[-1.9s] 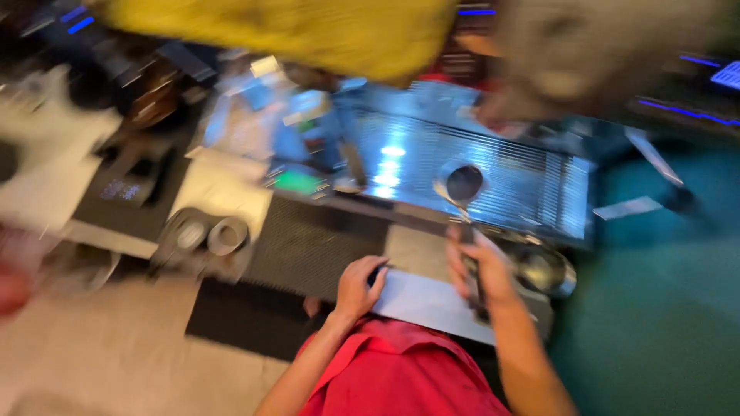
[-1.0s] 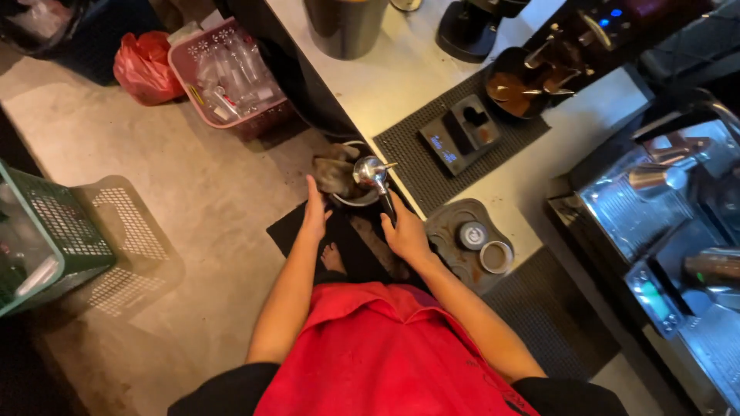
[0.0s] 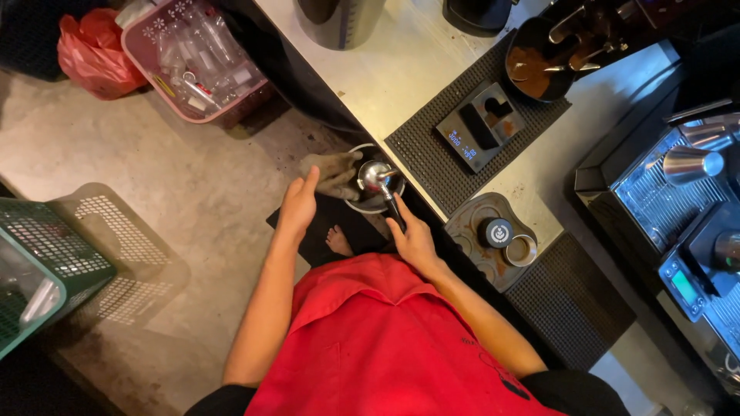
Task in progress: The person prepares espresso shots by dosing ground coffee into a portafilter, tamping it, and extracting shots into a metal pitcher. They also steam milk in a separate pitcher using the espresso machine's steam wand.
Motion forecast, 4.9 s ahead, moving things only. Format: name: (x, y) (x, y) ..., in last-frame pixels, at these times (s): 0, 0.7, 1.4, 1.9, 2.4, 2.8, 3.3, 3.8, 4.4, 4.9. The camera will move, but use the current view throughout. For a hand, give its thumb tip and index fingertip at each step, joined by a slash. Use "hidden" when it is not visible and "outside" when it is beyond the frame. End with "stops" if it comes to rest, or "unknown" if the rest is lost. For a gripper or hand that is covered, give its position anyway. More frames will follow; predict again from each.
steel portafilter with black handle: (384, 190) (395, 201) (401, 204) (399, 197) (385, 194) (442, 233) (546, 321) (529, 254) (525, 123) (516, 122)
brown cleaning cloth: (331, 173) (362, 171) (375, 182) (367, 174) (333, 172) (346, 170) stops
metal dosing ring: (520, 250) (520, 250) (520, 250) (520, 250) (520, 250) (520, 250) (533, 243) (550, 234) (519, 96) (504, 98)
left hand: (317, 163)/(308, 178) (383, 190)/(388, 184) (374, 218)/(386, 197) (378, 211)/(377, 179) (297, 175)/(301, 184) (379, 197)/(375, 178) (530, 273)/(554, 258) (556, 272)/(584, 228) (471, 129)/(505, 73) (454, 120)/(463, 77)
right hand: (392, 221)/(397, 195) (397, 238)/(386, 222) (411, 236)/(397, 224) (402, 226)/(394, 216) (391, 222)/(395, 196) (441, 263)/(435, 251) (544, 333)/(542, 333) (534, 272)/(537, 260) (530, 127)/(539, 129) (457, 175)/(481, 154)

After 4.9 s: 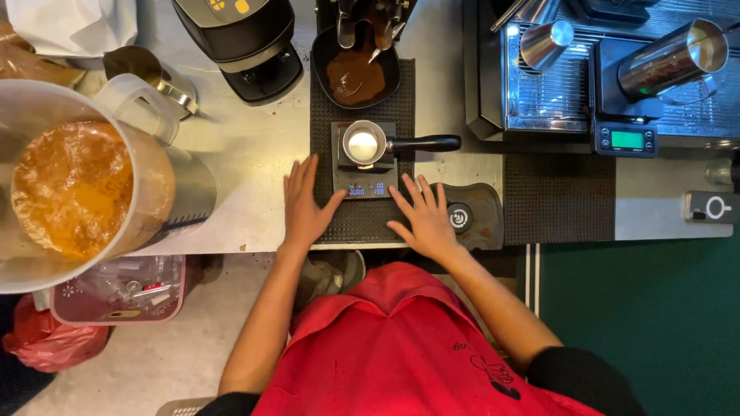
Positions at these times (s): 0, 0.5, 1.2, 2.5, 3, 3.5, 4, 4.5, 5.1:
left hand: (344, 192)/(315, 155) (371, 239)/(370, 220) (555, 207)/(554, 183) (577, 225)/(573, 196) (564, 195)/(548, 167) (568, 204)/(553, 173) stops
right hand: (388, 222)/(389, 188) (457, 210)/(461, 192) (589, 191)/(595, 175) (583, 195)/(592, 171) (584, 196)/(592, 172) (584, 197)/(593, 173) (582, 204)/(589, 177) (581, 204)/(589, 178) (582, 204)/(601, 172)

